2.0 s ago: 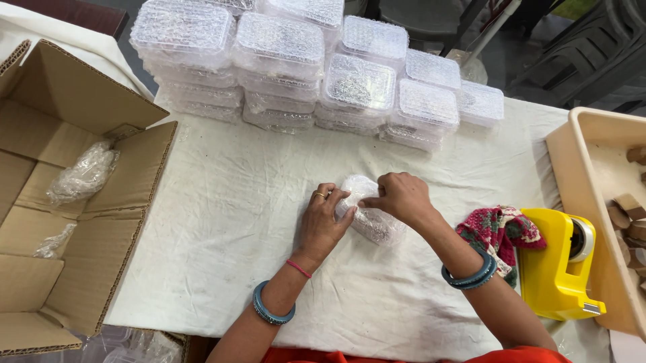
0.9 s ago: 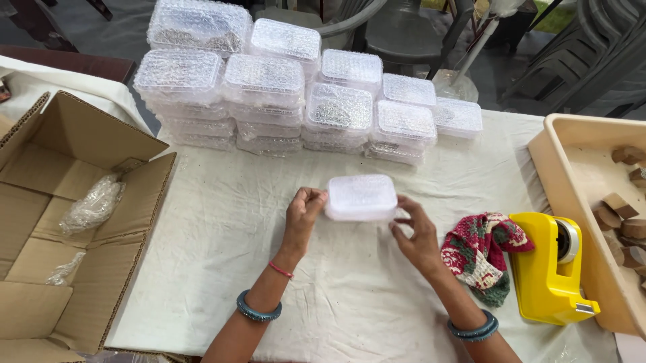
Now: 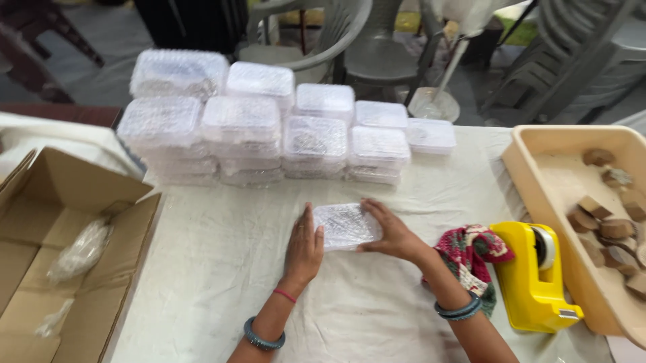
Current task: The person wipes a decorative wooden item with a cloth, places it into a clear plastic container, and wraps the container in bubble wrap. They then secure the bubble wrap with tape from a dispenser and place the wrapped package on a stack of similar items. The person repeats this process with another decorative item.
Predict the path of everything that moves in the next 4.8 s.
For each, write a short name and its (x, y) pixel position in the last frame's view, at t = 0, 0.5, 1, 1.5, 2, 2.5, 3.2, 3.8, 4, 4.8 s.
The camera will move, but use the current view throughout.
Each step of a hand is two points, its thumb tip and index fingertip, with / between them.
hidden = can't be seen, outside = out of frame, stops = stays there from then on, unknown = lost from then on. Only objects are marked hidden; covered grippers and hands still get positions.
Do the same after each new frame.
small bubble-wrapped plastic container: (346, 226) (343, 224) (473, 146) (474, 116) (473, 127) (458, 140) (431, 163) (426, 162) stops
left hand: (321, 229)/(308, 206) (316, 223)/(307, 201) (326, 227)/(317, 203) (322, 239)/(313, 215) (325, 240)/(317, 213) (325, 240)/(319, 212) (326, 238)/(321, 213) (328, 237)/(324, 213) (329, 234)/(324, 211) (331, 236)/(327, 216)
right hand: (359, 251)/(361, 201) (364, 249)/(347, 199) (484, 172)/(479, 122) (491, 132)/(481, 88) (472, 143)/(490, 103) (468, 155)/(476, 112) (453, 172)/(430, 133) (443, 178)/(426, 139) (447, 180)/(448, 138) (419, 173)/(435, 155)

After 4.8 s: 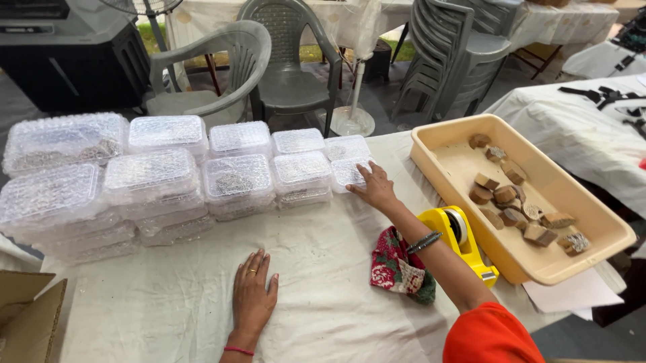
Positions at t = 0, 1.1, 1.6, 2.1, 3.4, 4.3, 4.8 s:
carved wooden printing block: (487, 182) (487, 182) (487, 182) (491, 171) (305, 286) (294, 281) (295, 290)
red, green and white knitted cloth: (401, 266) (401, 266) (401, 266) (401, 266) (403, 259) (310, 300) (320, 284)
right hand: (347, 190)/(358, 169) (490, 207)/(491, 194) (510, 190)/(506, 163) (485, 174)/(494, 167) (394, 268)/(392, 247) (301, 332)/(298, 326) (318, 288)/(310, 278)

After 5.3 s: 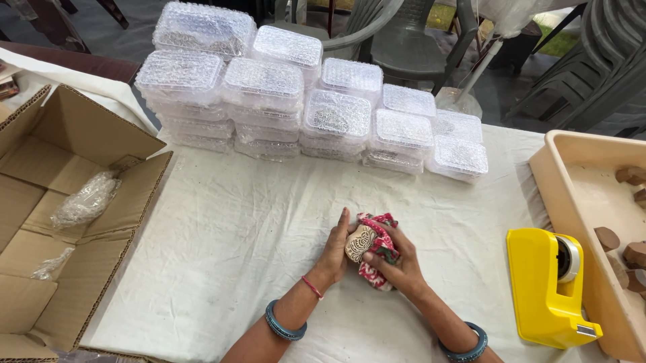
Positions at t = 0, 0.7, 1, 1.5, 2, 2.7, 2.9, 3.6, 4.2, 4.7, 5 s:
carved wooden printing block: (360, 243) (364, 236) (363, 234) (367, 233) (365, 224) (354, 214) (352, 217) (373, 223) stops
red, green and white knitted cloth: (381, 249) (390, 234) (379, 247) (391, 236) (393, 239) (371, 241) (369, 246) (395, 237) (370, 256) (395, 235) (389, 241)
left hand: (344, 211)/(375, 224) (374, 244)/(371, 219) (370, 241)/(369, 221) (373, 235)/(369, 226) (355, 224)/(361, 222) (352, 223)/(343, 211) (352, 224)/(341, 212) (367, 232)/(360, 210) (363, 229)/(354, 207) (358, 222)/(353, 202) (360, 221)/(364, 205)
right hand: (364, 258)/(368, 226) (387, 245)/(392, 223) (369, 283)/(361, 262) (391, 237)/(392, 216) (375, 243)/(386, 220) (360, 264)/(361, 232) (364, 267)/(361, 241) (370, 245)/(393, 215) (357, 274)/(358, 245) (389, 233)/(396, 216) (371, 243)/(384, 219)

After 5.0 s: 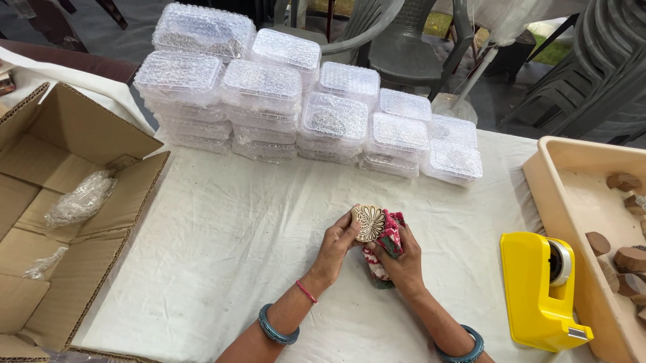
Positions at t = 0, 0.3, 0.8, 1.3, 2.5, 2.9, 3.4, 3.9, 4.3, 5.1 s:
red, green and white knitted cloth: (387, 243) (382, 252) (384, 231) (389, 232) (390, 246) (386, 247) (393, 242) (395, 237) (406, 238) (391, 250)
left hand: (358, 222)/(363, 206) (360, 225)/(352, 201) (368, 242)/(359, 202) (366, 248)/(364, 208) (370, 240)/(361, 204) (370, 237)/(356, 202) (365, 232)/(350, 197) (370, 236)/(355, 199) (370, 237)/(356, 200) (362, 226)/(366, 212)
right hand: (369, 243)/(382, 221) (372, 242)/(378, 233) (382, 252)/(375, 226) (380, 263)/(367, 239) (375, 242)/(382, 223) (373, 244)/(382, 231) (385, 243)/(394, 221) (388, 249)/(389, 219) (398, 233)/(405, 220) (383, 237)/(386, 224)

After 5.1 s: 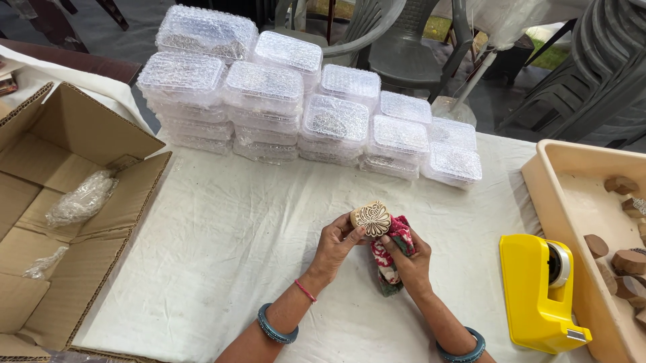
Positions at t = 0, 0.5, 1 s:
carved wooden printing block: (371, 219) (372, 232) (372, 233)

